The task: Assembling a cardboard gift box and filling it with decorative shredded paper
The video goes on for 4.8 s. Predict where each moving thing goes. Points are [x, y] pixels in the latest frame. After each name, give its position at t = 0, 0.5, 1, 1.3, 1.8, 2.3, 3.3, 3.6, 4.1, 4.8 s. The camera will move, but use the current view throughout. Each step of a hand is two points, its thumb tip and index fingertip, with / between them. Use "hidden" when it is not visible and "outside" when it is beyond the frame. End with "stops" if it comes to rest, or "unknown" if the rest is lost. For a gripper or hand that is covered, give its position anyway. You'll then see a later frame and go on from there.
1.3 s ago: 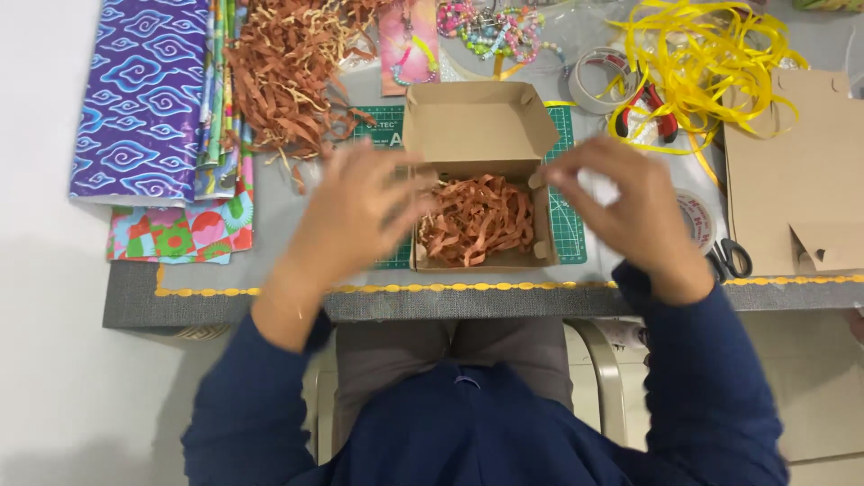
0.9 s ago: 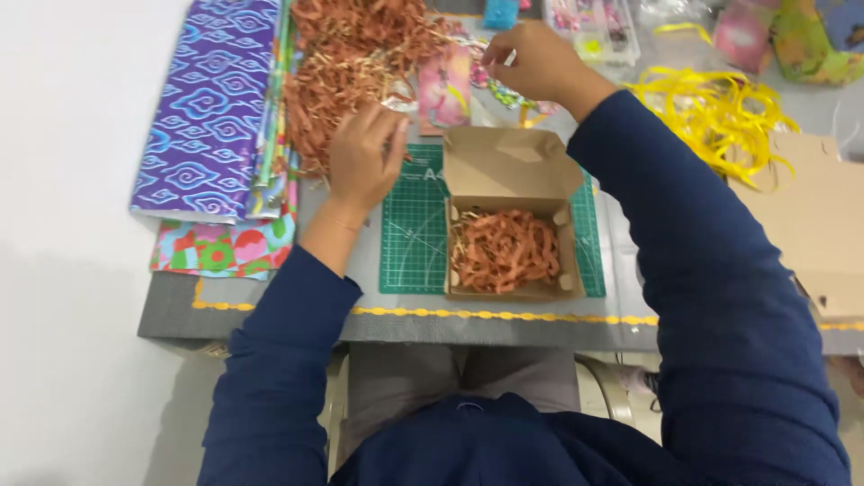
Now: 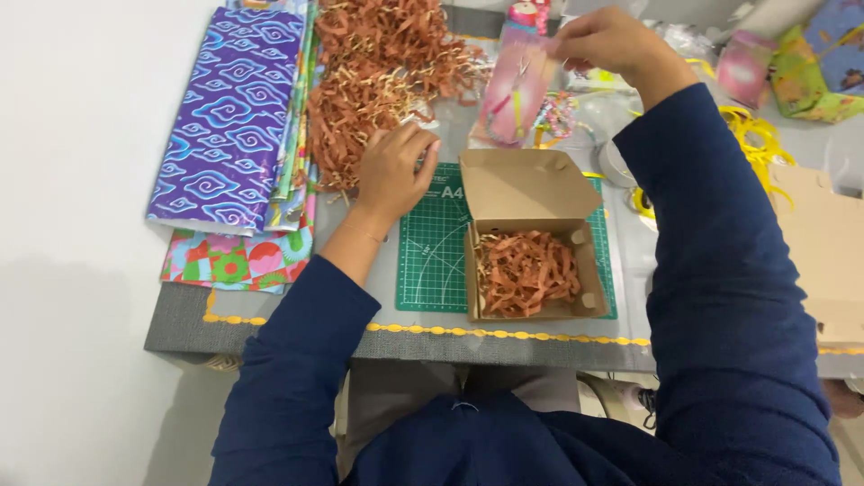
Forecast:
brown cardboard gift box: [532, 246] [532, 246] [532, 246] [532, 246] [532, 246] [532, 246] [537, 236] [547, 257] [544, 259] [537, 258]
pink packet with beaded keychain: [514, 89] [600, 177] [591, 220] [566, 253] [549, 255] [547, 256] [561, 266] [561, 266] hidden hidden
left hand: [437, 144]/[438, 145] [493, 141]/[495, 148] [545, 196]/[530, 220] [499, 244]/[500, 233] [504, 255]/[495, 249] [494, 255]/[489, 256] [469, 206]/[471, 188] [468, 241]/[498, 202] [484, 307]/[506, 273] [473, 299]/[493, 280]
right hand: [555, 58]/[553, 64] [637, 93]/[639, 106] [622, 231]/[621, 181] [604, 241]/[608, 217] [582, 239]/[586, 238] [584, 255]/[585, 246] [603, 228]/[602, 202] [612, 243]/[604, 210] [624, 307]/[609, 270] [599, 308]/[602, 288]

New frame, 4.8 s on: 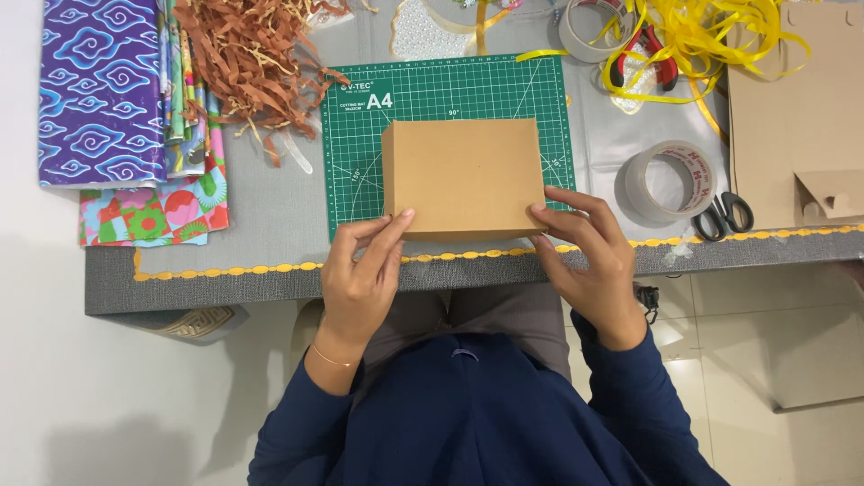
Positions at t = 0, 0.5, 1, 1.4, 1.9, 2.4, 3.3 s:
left hand: [398, 236]/[409, 213] [402, 239]/[401, 216] [423, 239]/[412, 212] [420, 236]/[413, 213] [442, 241]/[405, 204] [455, 228]/[390, 132] [397, 218]/[395, 183]
right hand: [536, 229]/[533, 207] [534, 229]/[533, 213] [524, 232]/[520, 208] [530, 222]/[526, 210] [523, 219]/[528, 200] [496, 224]/[539, 134] [529, 210]/[521, 197]

